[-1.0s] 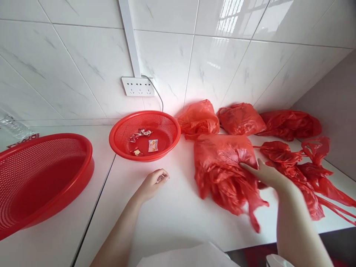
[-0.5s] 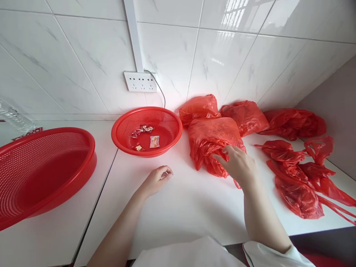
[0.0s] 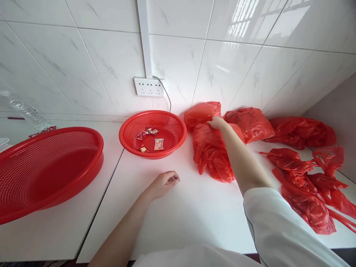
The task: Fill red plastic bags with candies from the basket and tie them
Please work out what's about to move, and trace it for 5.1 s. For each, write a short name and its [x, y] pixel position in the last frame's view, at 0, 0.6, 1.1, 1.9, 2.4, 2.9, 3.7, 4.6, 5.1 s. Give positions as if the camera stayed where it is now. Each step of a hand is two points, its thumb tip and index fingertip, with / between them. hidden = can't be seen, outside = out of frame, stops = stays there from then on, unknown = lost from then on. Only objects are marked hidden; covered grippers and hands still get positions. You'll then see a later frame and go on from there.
small filled red plastic bag: [203, 128] [194, 152] [182, 206] [176, 187] [178, 186] [199, 174] [217, 114] stops
empty crumpled red plastic bag: hidden hidden hidden hidden hidden [158, 178] [162, 177] [169, 181] [170, 192]
left hand: [178, 180]/[179, 183] [163, 169]/[161, 157] [158, 186]/[164, 185] [154, 173]/[152, 179] [166, 193]/[170, 187] [138, 173]/[140, 183] [148, 174]/[152, 173] [162, 187]/[174, 186] [158, 207]/[162, 200]

